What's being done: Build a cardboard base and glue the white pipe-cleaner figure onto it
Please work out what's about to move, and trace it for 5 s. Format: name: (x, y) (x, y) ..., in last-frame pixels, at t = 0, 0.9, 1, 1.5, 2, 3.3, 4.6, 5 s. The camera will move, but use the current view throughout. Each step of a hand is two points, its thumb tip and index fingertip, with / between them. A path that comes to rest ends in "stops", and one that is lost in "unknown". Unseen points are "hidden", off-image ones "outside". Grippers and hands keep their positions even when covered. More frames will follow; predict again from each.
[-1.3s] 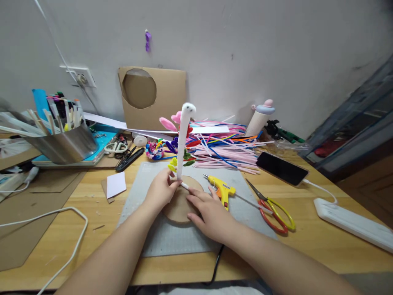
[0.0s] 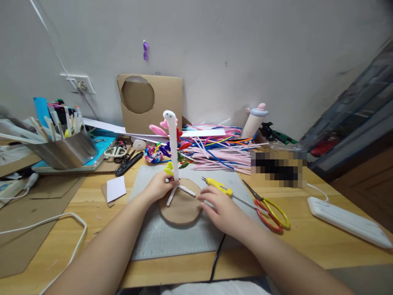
right hand: (204, 201)/(198, 202) (192, 217)/(186, 201) (183, 224)/(179, 198) (161, 233)/(166, 208) (168, 224)/(171, 210) (168, 237)/(168, 204) stops

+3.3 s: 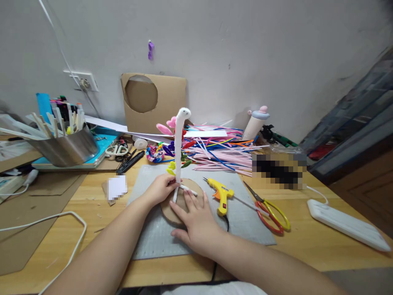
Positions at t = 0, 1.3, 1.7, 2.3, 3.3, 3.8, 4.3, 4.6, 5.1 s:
white pipe-cleaner figure: (178, 152) (182, 158) (183, 157) (180, 154) (163, 141) (154, 149) (157, 150) stops
yellow hot glue gun: (222, 192) (222, 192) (222, 192) (221, 192) (231, 164) (224, 175) (224, 188) stops
left hand: (180, 184)/(179, 182) (179, 185)/(179, 184) (180, 182)/(178, 184) (180, 183)/(178, 179) (180, 178)/(176, 180) (179, 175)/(177, 175) (181, 175)/(179, 176) stops
right hand: (169, 237)/(170, 203) (172, 239)/(172, 205) (170, 239)/(171, 206) (216, 196)/(229, 209) (220, 175)/(222, 171) (219, 186)/(215, 182) (215, 193)/(210, 192) (217, 192)/(213, 194) (217, 194)/(215, 195)

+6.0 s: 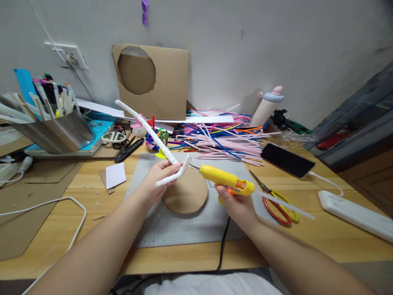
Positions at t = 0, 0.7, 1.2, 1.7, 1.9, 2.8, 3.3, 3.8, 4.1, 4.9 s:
yellow hot glue gun: (228, 179) (228, 181) (225, 182) (222, 183) (224, 183) (221, 181) (218, 182) (218, 184) (218, 184) (216, 188)
right hand: (216, 187)/(213, 184) (216, 187)/(215, 186) (212, 188)/(212, 185) (211, 189)/(209, 187) (212, 190)/(211, 187) (209, 188)/(206, 181) (206, 189)/(204, 187) (207, 191)/(207, 193) (207, 190)/(206, 190) (205, 195)/(207, 199)

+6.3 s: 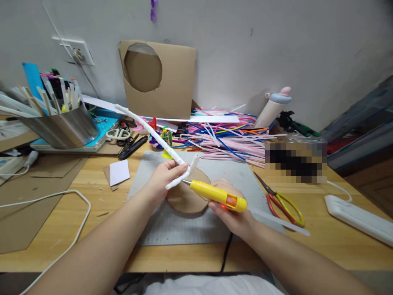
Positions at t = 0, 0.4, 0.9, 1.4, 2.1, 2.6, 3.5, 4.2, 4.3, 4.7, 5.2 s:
white pipe-cleaner figure: (157, 138) (157, 137) (158, 137) (157, 136) (158, 135) (157, 134) (150, 125) (151, 121) (151, 120) (151, 118) (153, 116)
yellow hot glue gun: (220, 196) (220, 198) (220, 202) (220, 203) (220, 206) (221, 201) (221, 190) (216, 190) (214, 190) (231, 186) (244, 166)
left hand: (191, 165)/(188, 167) (192, 166)/(189, 169) (193, 167)/(190, 169) (193, 168)/(190, 170) (195, 169)/(191, 171) (195, 169)/(191, 171) (190, 167)/(186, 168) (189, 167)/(183, 170) stops
right hand: (209, 202)/(212, 204) (208, 203)/(215, 209) (208, 211)/(216, 213) (207, 210)/(209, 209) (210, 216)/(215, 217) (209, 208)/(210, 208) (211, 194)/(216, 200) (207, 195)/(215, 200) (206, 196)/(213, 200) (217, 193)/(220, 197) (240, 162)/(237, 164)

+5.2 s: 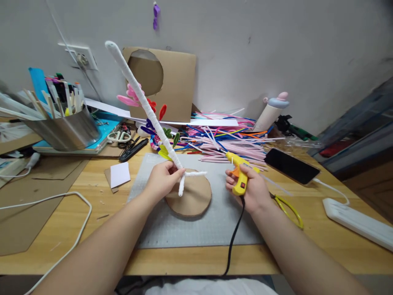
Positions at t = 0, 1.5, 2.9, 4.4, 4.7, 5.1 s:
white pipe-cleaner figure: (154, 120) (161, 122) (173, 126) (179, 135) stops
yellow hot glue gun: (243, 170) hidden (235, 181) stops
right hand: (239, 166)/(236, 167) (212, 174)/(209, 178) (210, 214)/(211, 183) (199, 222)/(210, 226) (199, 220)/(210, 224) (200, 221)/(204, 194)

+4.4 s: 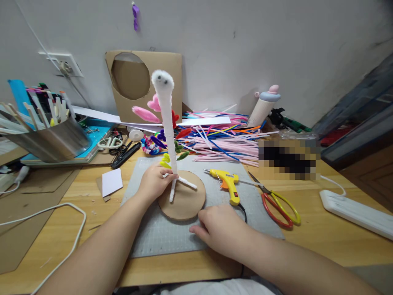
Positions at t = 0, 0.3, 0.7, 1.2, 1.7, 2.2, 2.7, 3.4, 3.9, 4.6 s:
right hand: (193, 227)/(205, 229) (193, 225)/(205, 227) (195, 225)/(198, 197) (196, 224)/(198, 196) (196, 225)/(198, 199) (196, 226)/(197, 200) (196, 226)/(197, 201) (196, 226)/(197, 200) (187, 222)/(195, 173) (182, 226)/(190, 179)

